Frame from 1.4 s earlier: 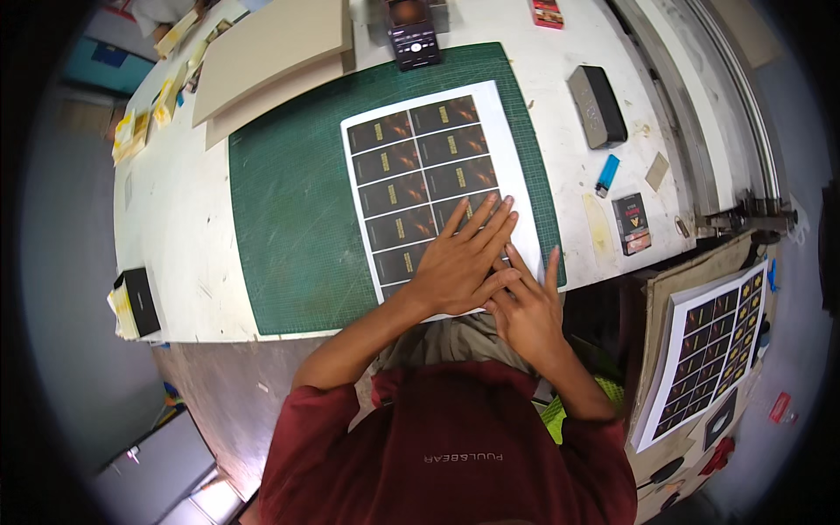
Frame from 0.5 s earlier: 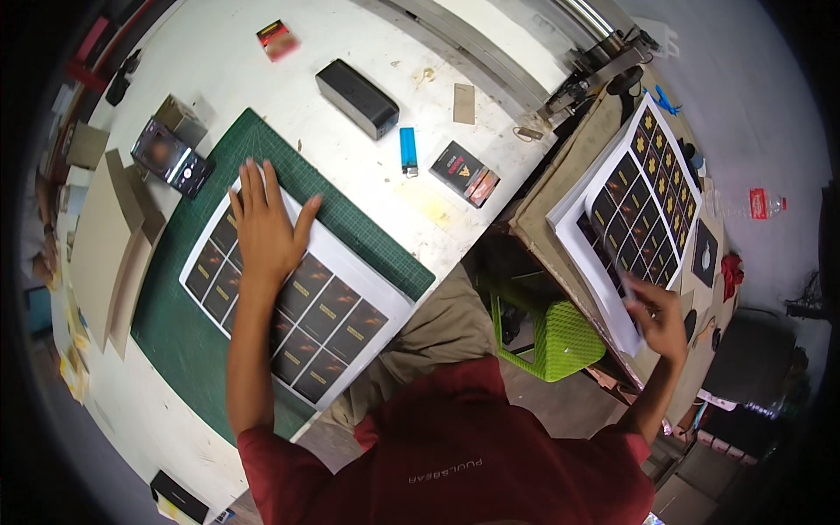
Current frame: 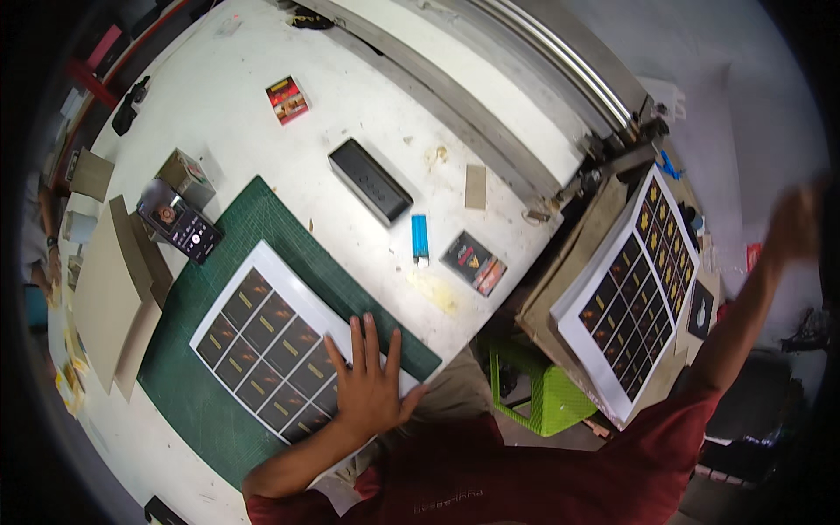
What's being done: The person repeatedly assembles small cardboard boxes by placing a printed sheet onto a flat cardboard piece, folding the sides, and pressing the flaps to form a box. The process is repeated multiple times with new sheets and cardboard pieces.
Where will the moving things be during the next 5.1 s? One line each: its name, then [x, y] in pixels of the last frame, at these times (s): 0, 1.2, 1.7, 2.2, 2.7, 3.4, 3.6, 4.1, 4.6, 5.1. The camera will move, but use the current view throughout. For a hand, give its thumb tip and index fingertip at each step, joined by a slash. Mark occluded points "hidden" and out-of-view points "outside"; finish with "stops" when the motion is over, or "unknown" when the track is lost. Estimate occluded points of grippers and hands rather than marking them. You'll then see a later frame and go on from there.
printed label sheet: hidden [493, 31] [332, 90] [139, 359] [248, 480] [238, 463] [238, 467] [232, 493] stops
tan cardboard piece: [105, 291] [105, 291] [105, 291] [105, 291] [105, 291] [104, 300] [105, 304] [108, 293] [110, 275] [147, 300]
left hand: [426, 388]/[394, 332] [478, 57]/[467, 68] [231, 186]/[241, 169] [215, 517]/[145, 499] [225, 482]/[196, 467] [221, 459]/[193, 436] [223, 457]/[193, 433] [214, 441]/[179, 433] [223, 459]/[191, 450] [199, 453]/[187, 433]

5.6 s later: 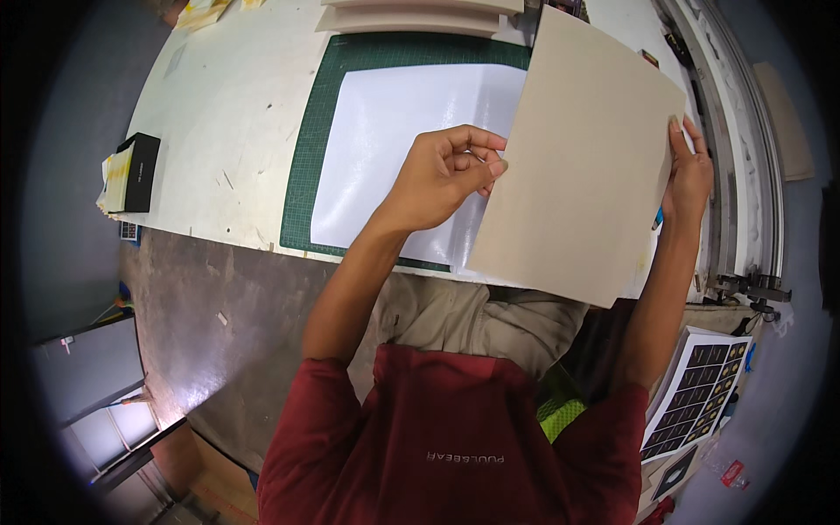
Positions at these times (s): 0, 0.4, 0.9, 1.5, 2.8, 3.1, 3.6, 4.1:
printed label sheet: [427, 144] [427, 144] [427, 144] [427, 144] [427, 144] [448, 164] [540, 171] [530, 172]
tan cardboard piece: [580, 160] [547, 187] [537, 170] [537, 172] [532, 166] [532, 166] hidden hidden
left hand: [497, 163]/[500, 148] [479, 184]/[480, 168] [473, 232]/[469, 182] [475, 231]/[472, 186] [458, 254]/[459, 206] [366, 236]/[296, 238] [520, 225]/[487, 138] [585, 152]/[559, 85]
right hand: [669, 125]/[679, 116] [620, 173]/[641, 150] [593, 141]/[612, 120] [595, 142]/[615, 122] [539, 218]/[547, 195] [537, 222]/[544, 197] [659, 262]/[679, 238] [540, 279]/[548, 244]

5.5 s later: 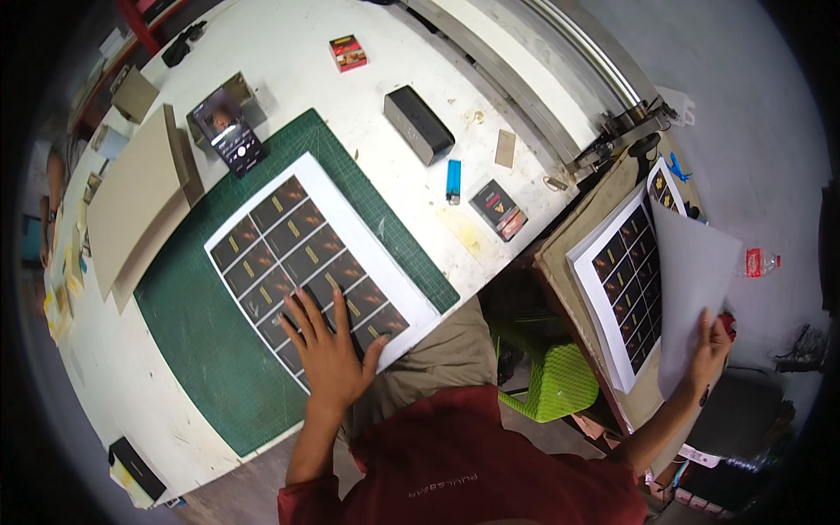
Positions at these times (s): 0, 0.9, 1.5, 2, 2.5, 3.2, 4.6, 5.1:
printed label sheet: [689, 269] outside outside outside hidden [289, 308] [284, 304] [236, 336]
tan cardboard piece: [134, 197] [134, 197] [134, 197] [134, 197] [134, 197] [134, 197] [95, 225] [235, 261]
left hand: [381, 336]/[330, 291] [435, 257]/[417, 180] [516, 15]/[507, 31] [361, 12]/[348, 19] unknown
right hand: [705, 315]/[696, 323] [602, 16]/[591, 7] outside [533, 62]/[515, 20] unknown

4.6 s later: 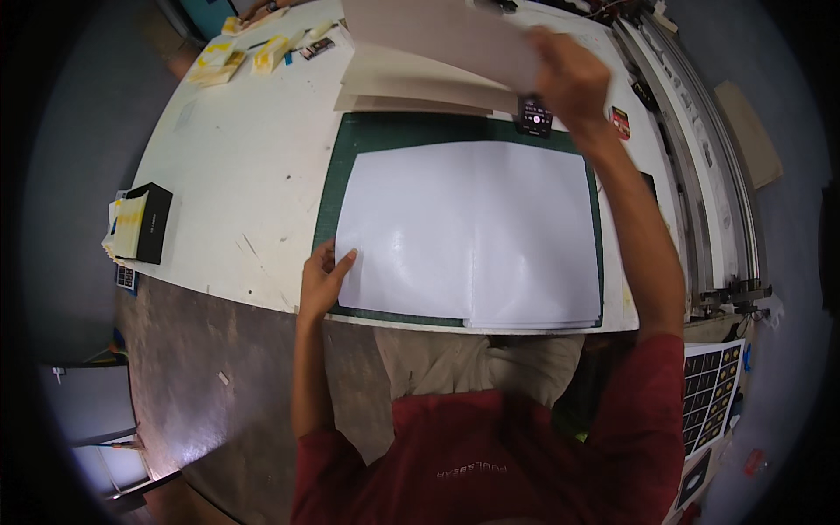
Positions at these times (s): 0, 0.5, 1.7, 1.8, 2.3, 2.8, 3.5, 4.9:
printed label sheet: [470, 236] [438, 217] [438, 217] [438, 217] [438, 217] [438, 217] [438, 217] [434, 256]
tan cardboard piece: [440, 37] [543, 171] [537, 230] [536, 231] [533, 232] [532, 231] [531, 233] [523, 236]
left hand: [352, 254]/[336, 242] [440, 174]/[493, 204] [485, 282]/[475, 236] [485, 282]/[475, 236] [486, 281]/[478, 240] [485, 281]/[478, 242] [483, 281]/[478, 243] [473, 261]/[419, 213]
right hand: [544, 51]/[536, 41] [644, 198]/[644, 184] [594, 235]/[600, 217] [593, 235]/[600, 217] [590, 235]/[596, 218] [587, 236]/[593, 218] [583, 237]/[588, 220] [592, 266]/[574, 243]

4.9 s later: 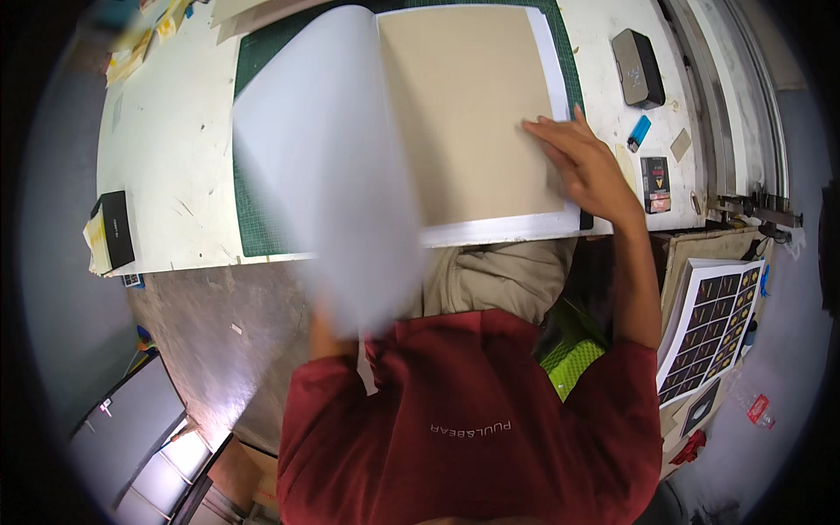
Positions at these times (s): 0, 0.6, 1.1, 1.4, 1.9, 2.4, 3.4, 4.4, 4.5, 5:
printed label sheet: [348, 164] [477, 108] [487, 136] stops
printed label sheet: [709, 328] [709, 328] [709, 328] [709, 328] [719, 326] [724, 341] [799, 113] [717, 11] outside hidden
left hand: [398, 160]/[317, 118] [490, 132]/[435, 57] [563, 168]/[564, 119] [533, 93]/[508, 28] [500, 55]/[464, 13] [492, 61]/[466, 16] [591, 100]/[610, 32] outside outside [144, 220]/[148, 83]
right hand: [573, 150]/[544, 121] [521, 205]/[525, 160] [520, 205]/[527, 175] [635, 280]/[659, 265] [664, 358]/[687, 340] [705, 388]/[692, 399] [781, 127]/[782, 123] [760, 125]/[766, 98] [756, 102]/[762, 80] unknown

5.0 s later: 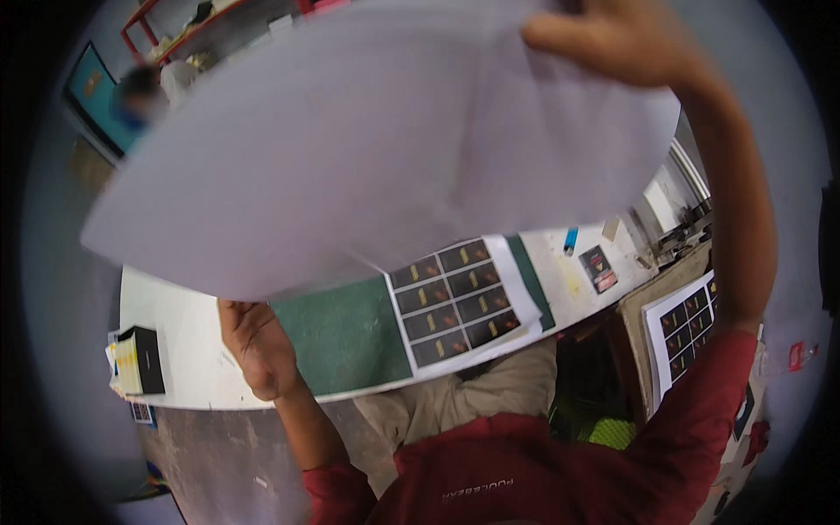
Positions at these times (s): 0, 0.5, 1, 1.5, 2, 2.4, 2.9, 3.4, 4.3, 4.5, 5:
printed label sheet: [381, 151] [408, 307] [397, 296] [357, 302] stops
tan cardboard piece: [319, 151] [319, 151] [319, 151] [314, 153] [436, 147] [460, 232] [454, 270] stops
left hand: [250, 346]/[237, 259] [306, 343]/[299, 324] [296, 342]/[291, 325] [291, 333]/[270, 319] [311, 307]/[297, 291] [407, 297]/[404, 278] [421, 342]/[395, 295] [423, 347]/[398, 302] [424, 348]/[399, 304] [423, 347]/[398, 305] [423, 346]/[408, 306]
right hand: [555, 34]/[528, 14] [436, 233]/[420, 205] [487, 291]/[491, 276] [376, 172]/[368, 161] [509, 99]/[517, 84] [514, 155]/[524, 146] [515, 256]/[518, 238] stops

